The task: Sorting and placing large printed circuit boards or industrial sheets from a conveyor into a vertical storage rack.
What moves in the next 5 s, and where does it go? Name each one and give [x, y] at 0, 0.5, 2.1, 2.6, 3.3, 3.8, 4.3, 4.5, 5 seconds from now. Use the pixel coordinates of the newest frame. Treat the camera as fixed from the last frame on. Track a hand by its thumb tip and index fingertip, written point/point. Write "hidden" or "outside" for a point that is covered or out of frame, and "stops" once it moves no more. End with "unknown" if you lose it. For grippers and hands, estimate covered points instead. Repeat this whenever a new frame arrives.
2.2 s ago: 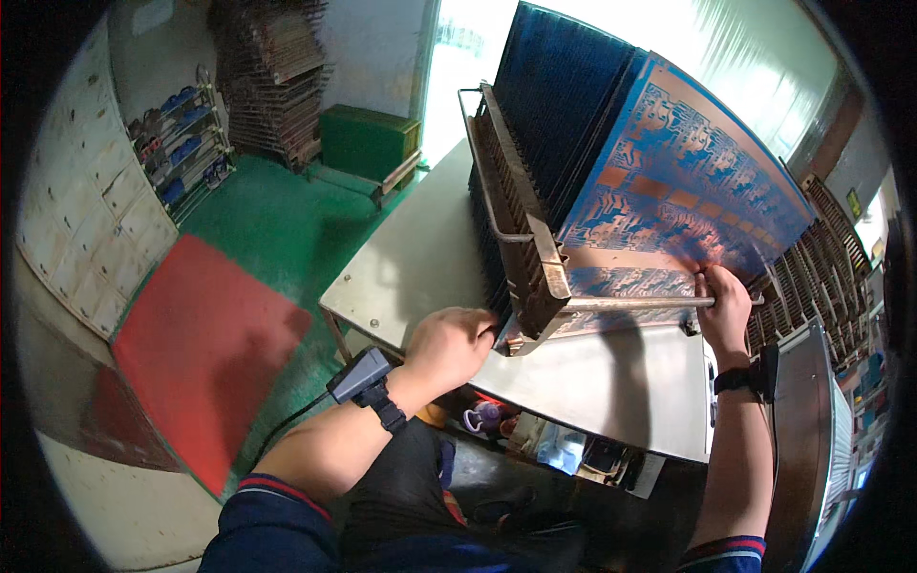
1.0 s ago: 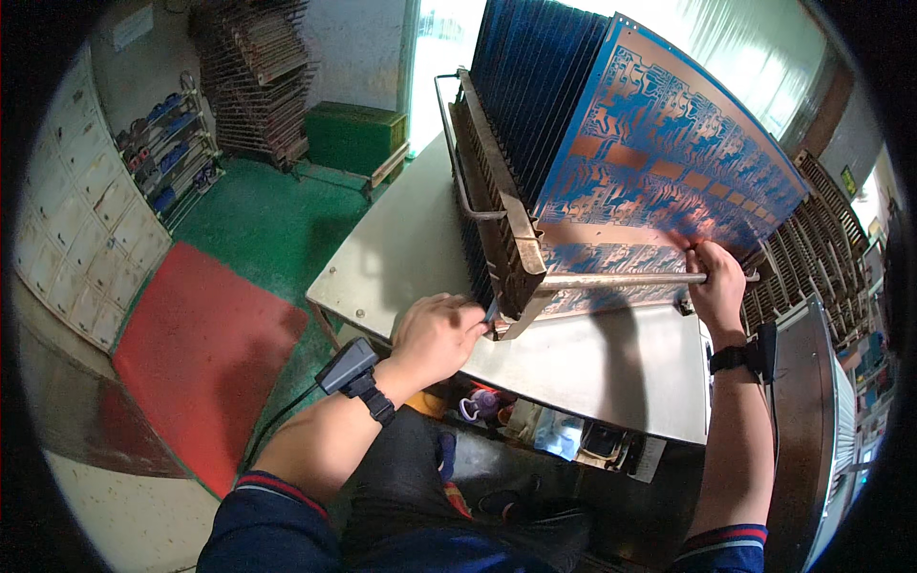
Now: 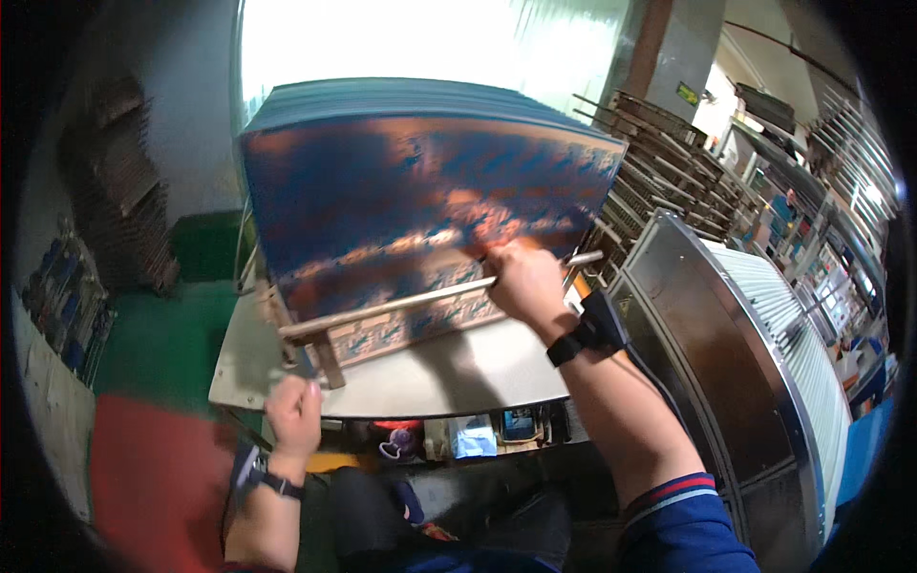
large blue board: hidden hidden hidden hidden hidden [889, 247] [547, 79] [472, 89] [424, 112]
left hand: [321, 388]/[315, 402] [422, 365]/[423, 329] [365, 288]/[344, 267] unknown
right hand: [497, 267]/[498, 270] [480, 407]/[480, 377] [497, 397]/[504, 357] [823, 319]/[847, 285] unknown

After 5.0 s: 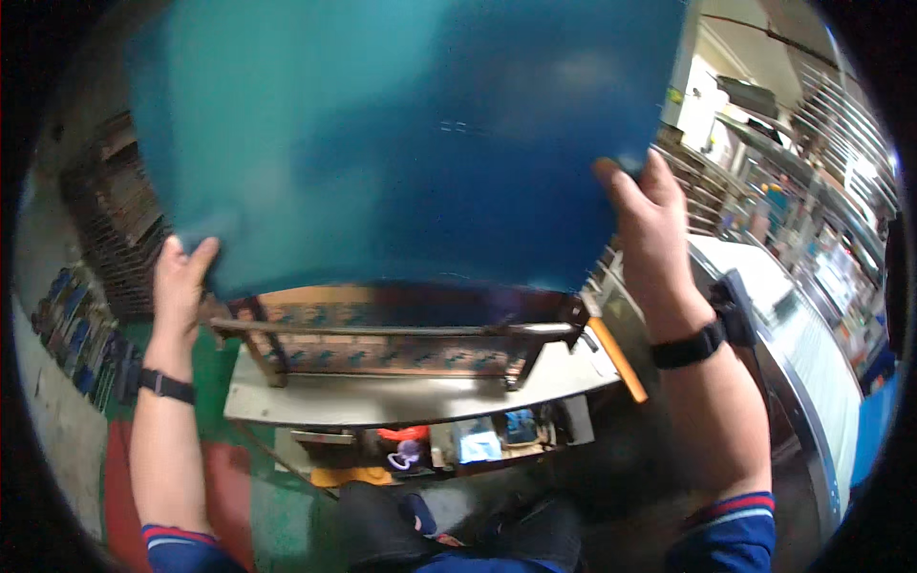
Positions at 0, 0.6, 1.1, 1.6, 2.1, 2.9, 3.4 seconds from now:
large blue board: [401, 143] [415, 182] [390, 203] [391, 208] [377, 252] [400, 272] [413, 263]
left hand: [212, 240]/[209, 228] [209, 240]/[208, 233] [208, 221]/[202, 213] [221, 256]/[209, 256] [223, 257]/[204, 262] [215, 259]/[196, 267] [198, 251]/[188, 249]
right hand: [608, 165]/[605, 142] [589, 206]/[584, 191] [586, 226]/[583, 221] [574, 249]/[574, 238] [578, 255]/[584, 255] [579, 251]/[586, 243] [570, 260]/[582, 264]

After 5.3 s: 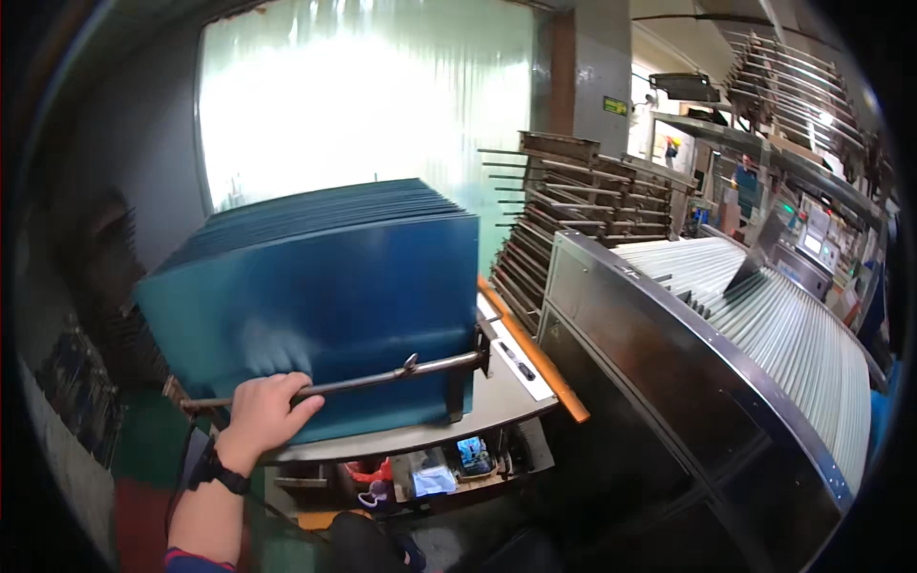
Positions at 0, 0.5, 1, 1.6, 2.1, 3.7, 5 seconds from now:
large blue board: hidden hidden [339, 130] [280, 60] [261, 71] [269, 106] [289, 100]
left hand: [318, 402]/[305, 386] [164, 117]/[168, 82] [119, 82]/[162, 47] [176, 37]/[174, 36] [163, 78]/[165, 74] [189, 103]/[190, 103] [177, 106]/[178, 109]

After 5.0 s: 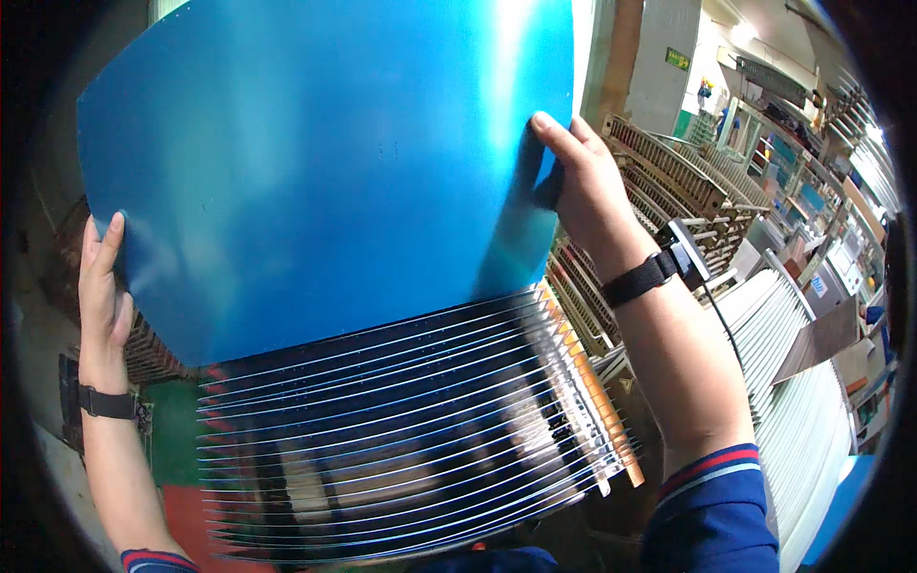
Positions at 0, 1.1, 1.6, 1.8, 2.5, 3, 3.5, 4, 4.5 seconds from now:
large blue board: [330, 172] [317, 184] [325, 187] [323, 175] [296, 214] [316, 272] [331, 290] [312, 331] [338, 322]
left hand: [114, 214]/[119, 195] [127, 221]/[135, 209] [143, 219]/[148, 204] [89, 217]/[89, 199] [121, 266]/[132, 242] [178, 357]/[186, 338] [195, 367]/[200, 344] [149, 363]/[143, 337] [148, 334]/[147, 315]
right hand: [536, 119]/[528, 125] [499, 44]/[502, 57] [536, 96]/[527, 102] [566, 99]/[555, 105] [596, 176]/[586, 180] [569, 260]/[555, 250] [553, 287]/[541, 284] [589, 263]/[588, 192] [586, 247]/[583, 207]

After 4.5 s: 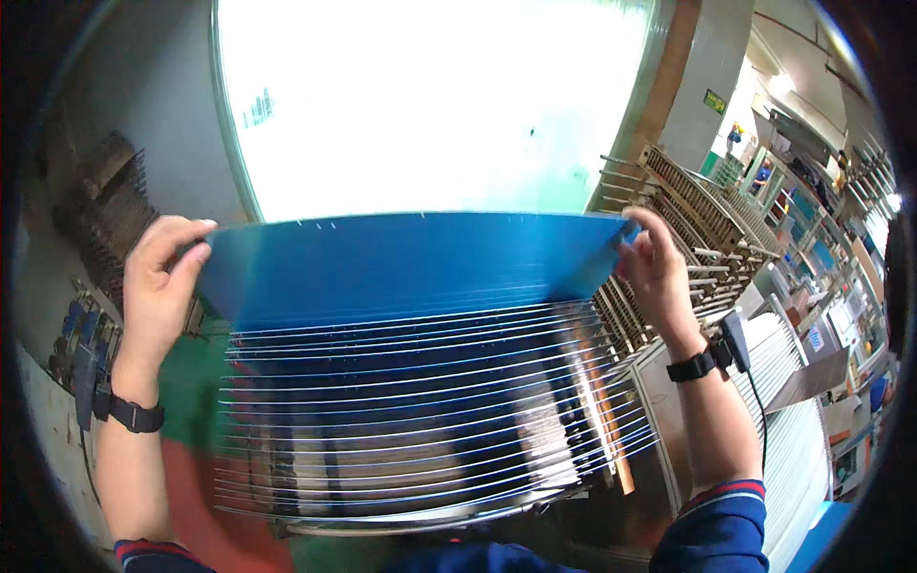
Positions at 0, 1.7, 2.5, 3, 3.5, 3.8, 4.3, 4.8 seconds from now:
large blue board: hidden hidden hidden outside [287, 292] [371, 298] [458, 304] [500, 349]
left hand: [199, 254]/[204, 234] [343, 328]/[323, 301] [399, 282]/[370, 237] [61, 282]/[54, 225] [155, 290]/[139, 260] [201, 349]/[203, 342] [218, 374]/[215, 338] [160, 317]/[160, 312]

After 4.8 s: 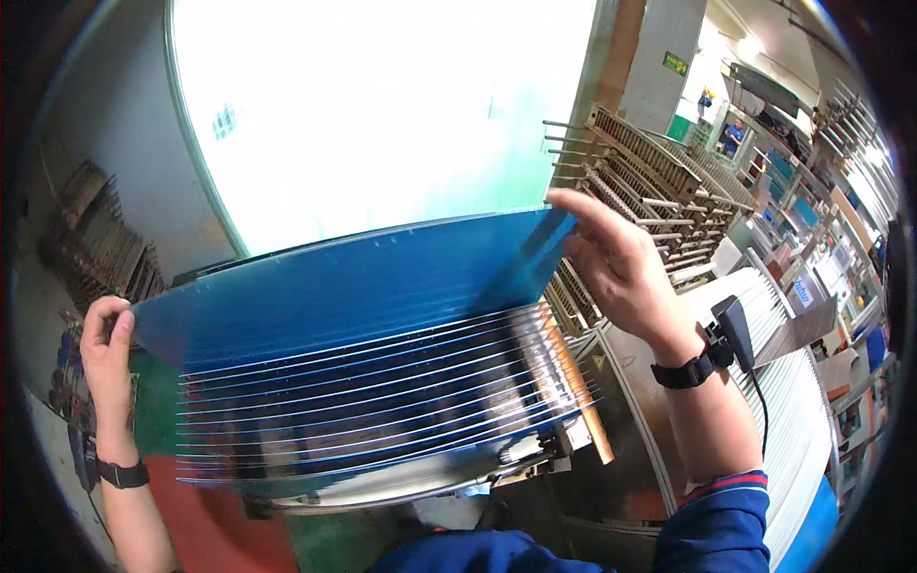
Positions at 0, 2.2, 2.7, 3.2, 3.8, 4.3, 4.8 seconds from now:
large blue board: [365, 294] hidden [640, 357] hidden hidden hidden hidden
large blue board: [812, 533] hidden [797, 534] [423, 224] [179, 249] [204, 288] [355, 337]
left hand: [122, 310]/[122, 306] [569, 287]/[560, 271] [718, 188]/[664, 107] unknown

